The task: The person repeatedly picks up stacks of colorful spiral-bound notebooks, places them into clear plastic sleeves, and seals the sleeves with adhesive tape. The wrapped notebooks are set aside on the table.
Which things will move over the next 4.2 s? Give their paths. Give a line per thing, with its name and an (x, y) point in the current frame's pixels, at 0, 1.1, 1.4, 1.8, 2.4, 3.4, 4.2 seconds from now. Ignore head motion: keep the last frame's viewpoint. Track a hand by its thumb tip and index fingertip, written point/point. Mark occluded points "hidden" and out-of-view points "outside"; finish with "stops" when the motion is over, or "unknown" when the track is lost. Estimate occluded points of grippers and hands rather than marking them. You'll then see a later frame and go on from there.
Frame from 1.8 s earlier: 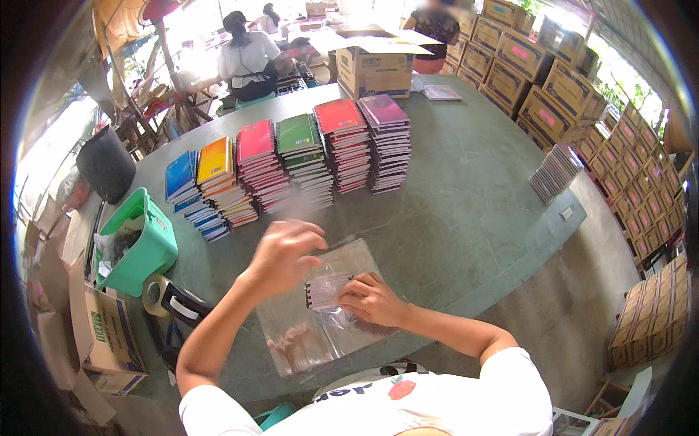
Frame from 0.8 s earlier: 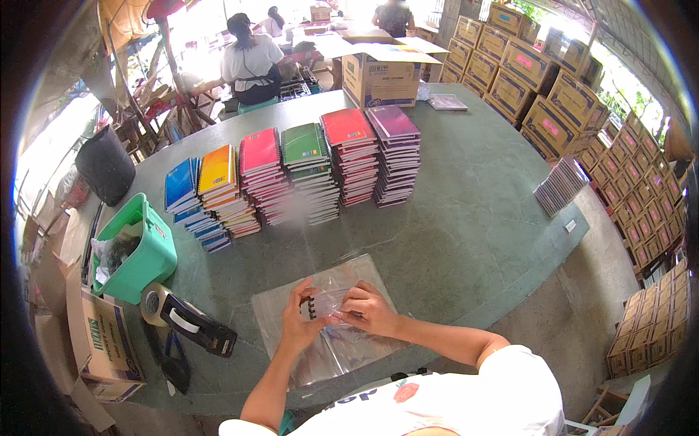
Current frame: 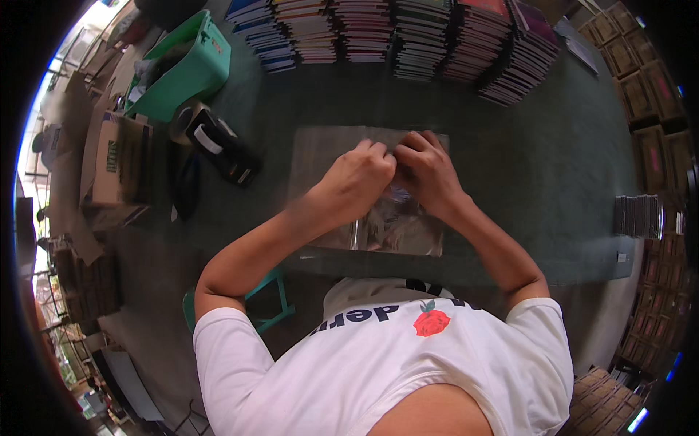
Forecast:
plastic-wrapped notebook bundle: (396, 174) (358, 193) (366, 200) (381, 185) (461, 177) (667, 218) (666, 210)
left hand: (380, 177)/(381, 171) (222, 143)/(223, 153) (234, 203)/(229, 210) (383, 184)/(378, 189) (423, 192)/(430, 141) (493, 289)/(501, 279) (372, 54)/(371, 54)
right hand: (399, 174)/(396, 163) (400, 185)/(381, 172) (393, 186)/(372, 164) (396, 190)/(380, 149) (460, 139)/(443, 156) (653, 230)/(666, 223) (581, 201)/(587, 189)

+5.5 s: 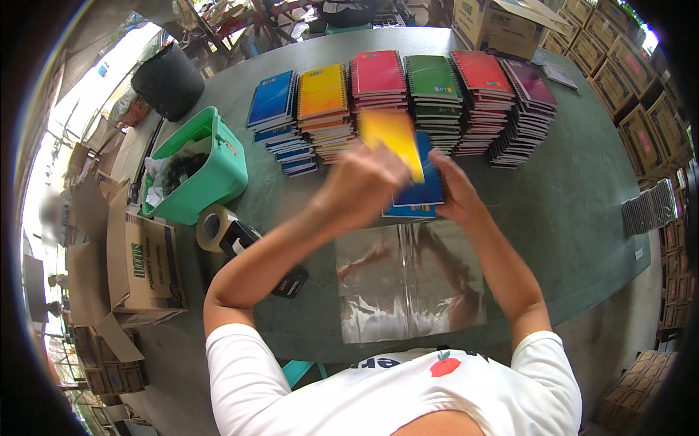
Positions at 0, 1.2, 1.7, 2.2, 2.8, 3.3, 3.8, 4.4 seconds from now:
stack of colorful spiral notebooks: (415, 178) (429, 194) (464, 189) (498, 206) (488, 225) (462, 206) (498, 232) (464, 269)
left hand: (398, 170)/(396, 166) (366, 118)/(357, 92) (481, 147)/(478, 124) (507, 159)/(506, 143) (466, 188)/(487, 182) (373, 123)/(378, 113) (547, 107)/(543, 94) (442, 289)/(468, 261)
right hand: (436, 159)/(415, 157) (444, 189)/(431, 186) (477, 187)/(462, 181) (504, 205)/(490, 197) (512, 207)/(487, 205) (490, 188)/(467, 180) (518, 230)/(501, 219) (465, 241)/(449, 241)

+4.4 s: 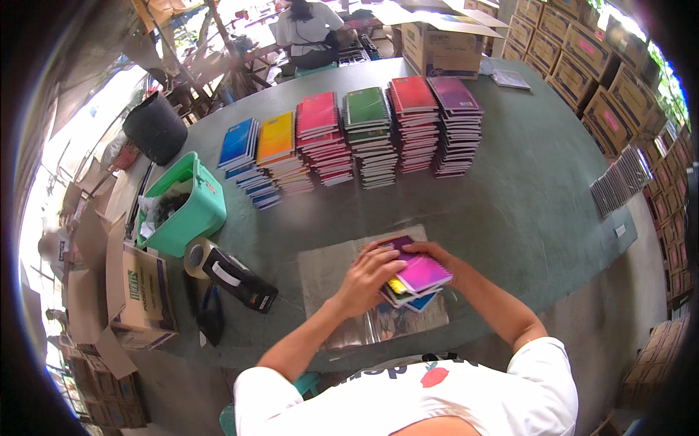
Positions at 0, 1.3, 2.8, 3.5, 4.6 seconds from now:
stack of colorful spiral notebooks: (411, 272) (384, 294) (364, 284) stops
left hand: (392, 294)/(404, 261) (381, 313)/(363, 279) (424, 321)/(421, 318) (420, 326)/(419, 314) (362, 231)/(363, 215)
right hand: (407, 247)/(400, 252) (376, 316)/(387, 274) (402, 254)/(415, 269) (435, 307)/(432, 303) (377, 316)/(369, 299)

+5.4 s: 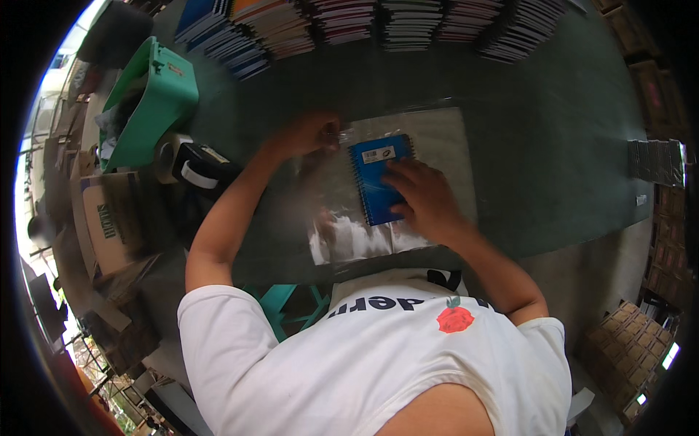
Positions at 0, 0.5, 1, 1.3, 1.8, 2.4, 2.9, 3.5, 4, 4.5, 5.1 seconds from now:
stack of colorful spiral notebooks: (384, 179) (386, 177) (395, 170) (396, 173) (396, 173) (400, 170) (396, 174) (395, 162) (402, 184) stops
clear plastic wrapping sheet: (384, 183) (380, 186) (398, 181) (402, 180) (401, 178) (402, 176) (399, 178) (399, 163) (404, 189) stops
left hand: (333, 137)/(342, 131) (324, 160)/(328, 152) (411, 192)/(400, 188) (409, 195)/(400, 191) (414, 194)/(403, 188) (225, 195)/(236, 197) (420, 173)/(408, 164) (399, 200)/(355, 144) (401, 209)/(374, 159) (401, 227)/(404, 207) (374, 211)/(343, 171)
right hand: (399, 211)/(386, 179) (401, 207)/(390, 171) (402, 204)/(396, 145) (399, 176)/(377, 118) (426, 186)/(408, 170) (422, 185)/(415, 166) (414, 193)/(402, 130) (427, 189)/(433, 132) (412, 223)/(419, 155) (426, 215)/(438, 198) (434, 205)/(446, 187)

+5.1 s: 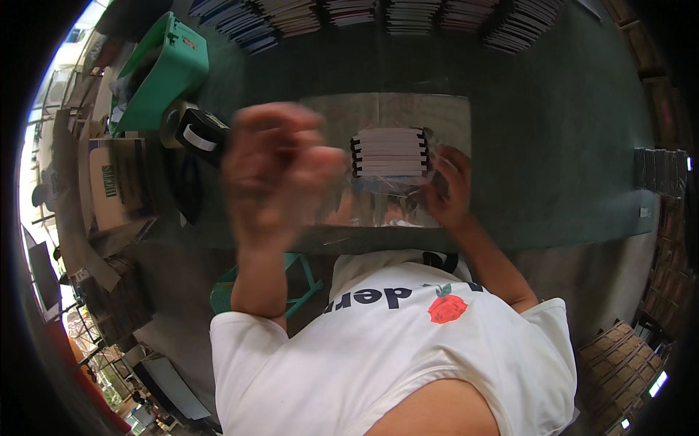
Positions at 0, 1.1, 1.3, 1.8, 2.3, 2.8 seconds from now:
left hand: (332, 149)/(305, 111) (365, 185)/(373, 168) (370, 164)/(373, 146) (372, 166)/(376, 148) (214, 160)/(220, 167) (227, 189)/(229, 192)
right hand: (420, 180)/(431, 158) (407, 189)/(399, 165) (411, 171)/(408, 143) (410, 154)/(395, 141) (419, 170)/(405, 159) (417, 167)/(408, 160)

